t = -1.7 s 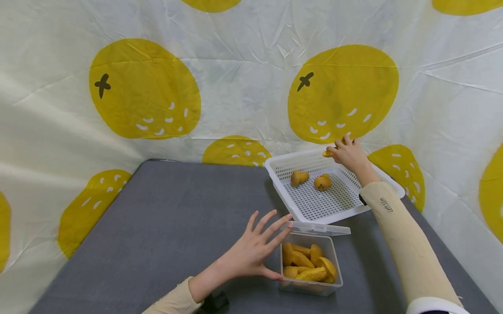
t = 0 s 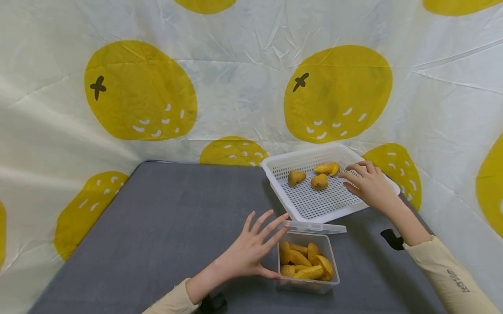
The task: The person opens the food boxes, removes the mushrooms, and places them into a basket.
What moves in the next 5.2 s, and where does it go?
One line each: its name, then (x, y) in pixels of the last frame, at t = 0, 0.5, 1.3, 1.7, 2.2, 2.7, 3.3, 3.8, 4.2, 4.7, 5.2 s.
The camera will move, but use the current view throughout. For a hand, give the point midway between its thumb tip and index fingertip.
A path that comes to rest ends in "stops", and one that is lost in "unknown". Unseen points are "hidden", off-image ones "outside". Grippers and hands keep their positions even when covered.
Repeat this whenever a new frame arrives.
yellow toy mushroom: (316, 270) (316, 270) (316, 270) (316, 270) (316, 270) (303, 275) (306, 273) (310, 274) (310, 273) (314, 272) (333, 263)
right hand: (348, 182) (354, 206) (348, 256) (326, 263) (308, 272) (309, 278) (311, 279) (314, 280) (314, 279) (319, 274) (334, 272)

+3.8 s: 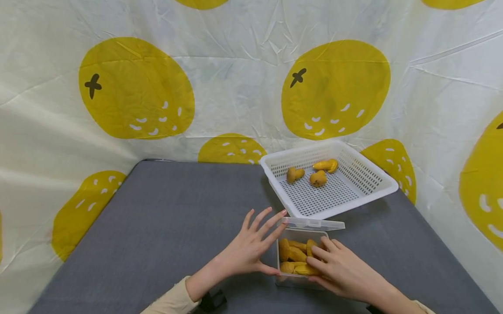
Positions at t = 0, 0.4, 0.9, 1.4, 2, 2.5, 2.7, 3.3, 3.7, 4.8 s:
yellow toy mushroom: (307, 270) (307, 269) (311, 268) (329, 259) (362, 237) (373, 206) (378, 191) (356, 162) (332, 153) (295, 195)
right hand: (313, 276) (312, 275) (317, 270) (332, 268) (359, 250) (371, 218) (374, 202) (354, 171) (331, 164) (315, 169)

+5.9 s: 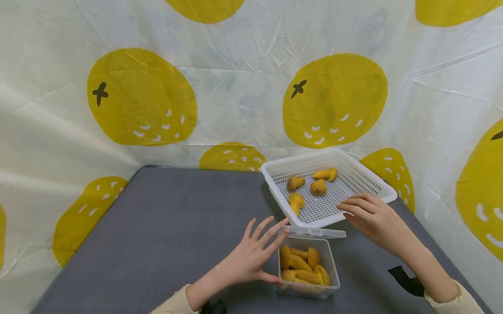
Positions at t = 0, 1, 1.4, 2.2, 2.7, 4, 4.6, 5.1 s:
yellow toy mushroom with brown cap: (289, 276) (289, 276) (289, 276) (291, 275) (291, 275) (297, 268) (312, 263) (329, 265)
right hand: (347, 216) (334, 273) (316, 270) (295, 276) (297, 277) (305, 259) (320, 260) (335, 262)

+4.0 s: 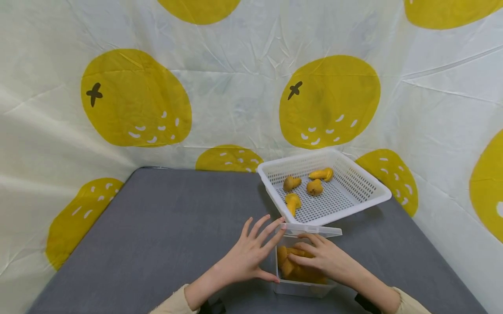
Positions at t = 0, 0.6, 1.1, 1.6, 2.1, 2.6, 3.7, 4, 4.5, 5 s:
yellow toy mushroom with brown cap: (292, 269) (307, 263) (324, 264) (349, 257) (354, 215) (337, 186) (337, 167) (339, 167) (338, 186) (338, 186)
right hand: (300, 259) (315, 260) (330, 262) (355, 248) (361, 207) (342, 178) (343, 162) (347, 161) (348, 162) (350, 180)

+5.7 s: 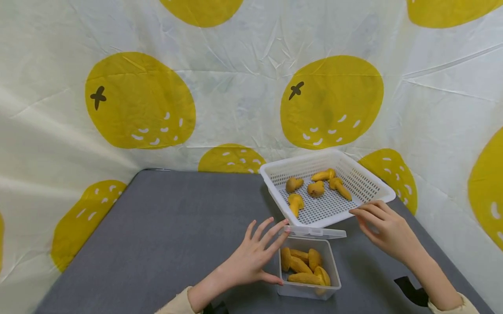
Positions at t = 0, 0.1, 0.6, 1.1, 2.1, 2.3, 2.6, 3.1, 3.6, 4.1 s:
yellow toy mushroom with brown cap: (294, 263) (294, 263) (294, 263) (294, 263) (285, 260) (285, 260) (287, 258) (303, 258) (325, 259) (351, 253)
right hand: (360, 220) (362, 225) (355, 258) (323, 270) (291, 261) (292, 262) (295, 258) (311, 256) (336, 253) (363, 248)

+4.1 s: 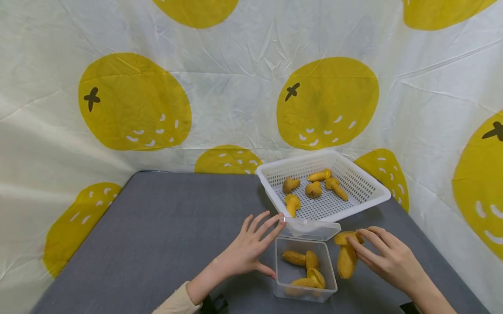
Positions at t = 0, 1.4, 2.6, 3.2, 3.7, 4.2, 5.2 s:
yellow toy mushroom with brown cap: (347, 253) (329, 177) (309, 171) (298, 191) stops
right hand: (359, 248) (339, 167) (319, 163) (320, 161) (333, 181) (354, 226) (303, 277)

